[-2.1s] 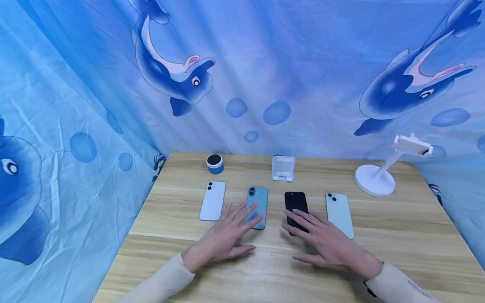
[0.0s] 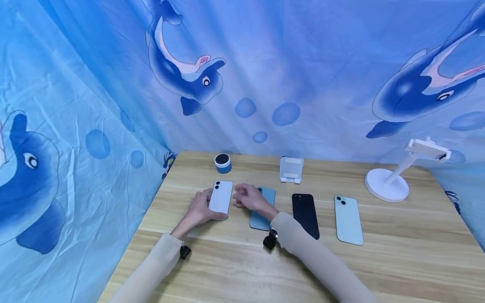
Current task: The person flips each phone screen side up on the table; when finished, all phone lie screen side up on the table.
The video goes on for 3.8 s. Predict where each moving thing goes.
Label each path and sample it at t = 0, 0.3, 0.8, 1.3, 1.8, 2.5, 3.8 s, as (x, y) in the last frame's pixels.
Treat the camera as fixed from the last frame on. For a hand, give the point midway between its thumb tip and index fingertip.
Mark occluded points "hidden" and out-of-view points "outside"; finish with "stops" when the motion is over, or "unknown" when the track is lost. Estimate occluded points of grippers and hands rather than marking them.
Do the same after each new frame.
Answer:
right hand: (230, 193) (228, 191) (229, 190) (228, 192) (226, 193) (225, 190) (221, 190)

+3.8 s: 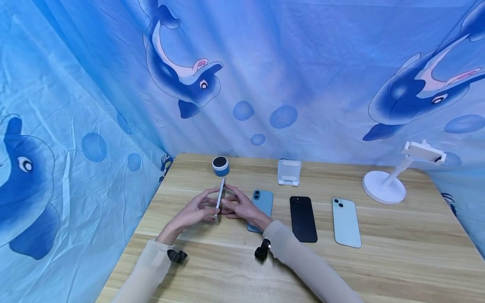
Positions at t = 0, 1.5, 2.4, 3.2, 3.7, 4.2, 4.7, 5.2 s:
left hand: (214, 201) (206, 207) (207, 210) (209, 210) (210, 208) (224, 203) (243, 208) (248, 211)
right hand: (218, 193) (221, 201) (221, 202) (224, 201) (226, 200) (244, 197) (262, 198) (267, 203)

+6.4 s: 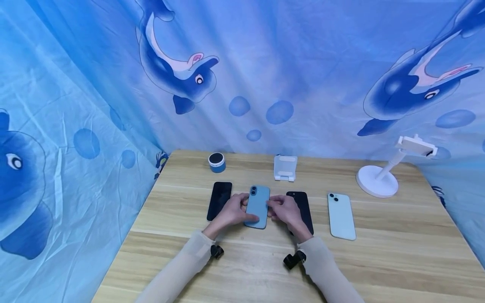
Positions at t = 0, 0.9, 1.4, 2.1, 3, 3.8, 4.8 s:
right hand: (265, 202) (264, 201) (265, 202) (265, 201) (263, 198) (261, 197) (254, 200)

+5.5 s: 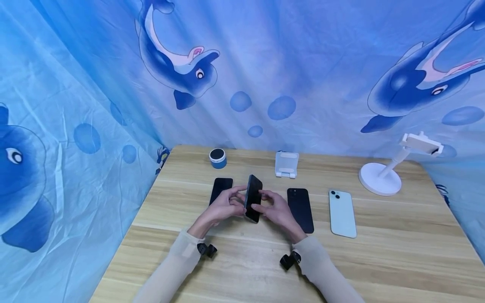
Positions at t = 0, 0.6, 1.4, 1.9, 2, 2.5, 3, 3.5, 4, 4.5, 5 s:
left hand: (241, 200) (238, 205) (241, 207) (241, 208) (242, 208) (249, 205) (269, 208) (283, 208) (288, 209) (290, 211) (291, 212)
right hand: (252, 199) (253, 201) (255, 201) (255, 201) (256, 202) (263, 202) (284, 203) (302, 206) (304, 209) stops

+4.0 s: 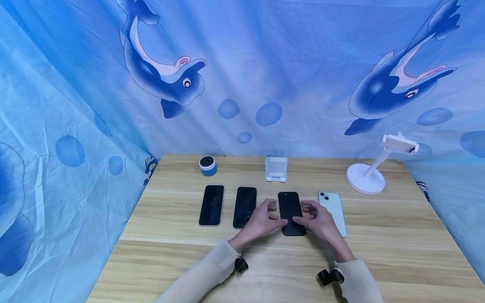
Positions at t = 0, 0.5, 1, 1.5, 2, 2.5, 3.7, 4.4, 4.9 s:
right hand: (295, 212) (294, 212) (296, 211) (292, 210) (296, 209) (296, 208) (297, 209) (292, 206) (287, 205)

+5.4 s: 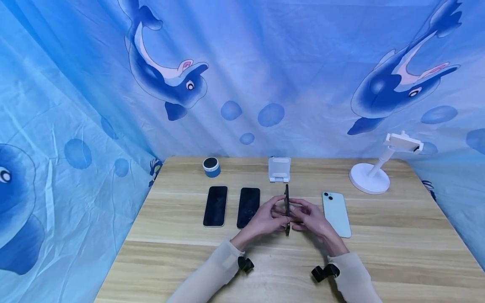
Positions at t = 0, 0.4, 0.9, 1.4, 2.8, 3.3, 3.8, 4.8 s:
left hand: (285, 209) (281, 209) (275, 211) (273, 214) (278, 214) (298, 215) (319, 220) (329, 219)
right hand: (287, 205) (285, 207) (285, 210) (287, 211) (290, 209) (308, 207) (334, 209) (341, 212)

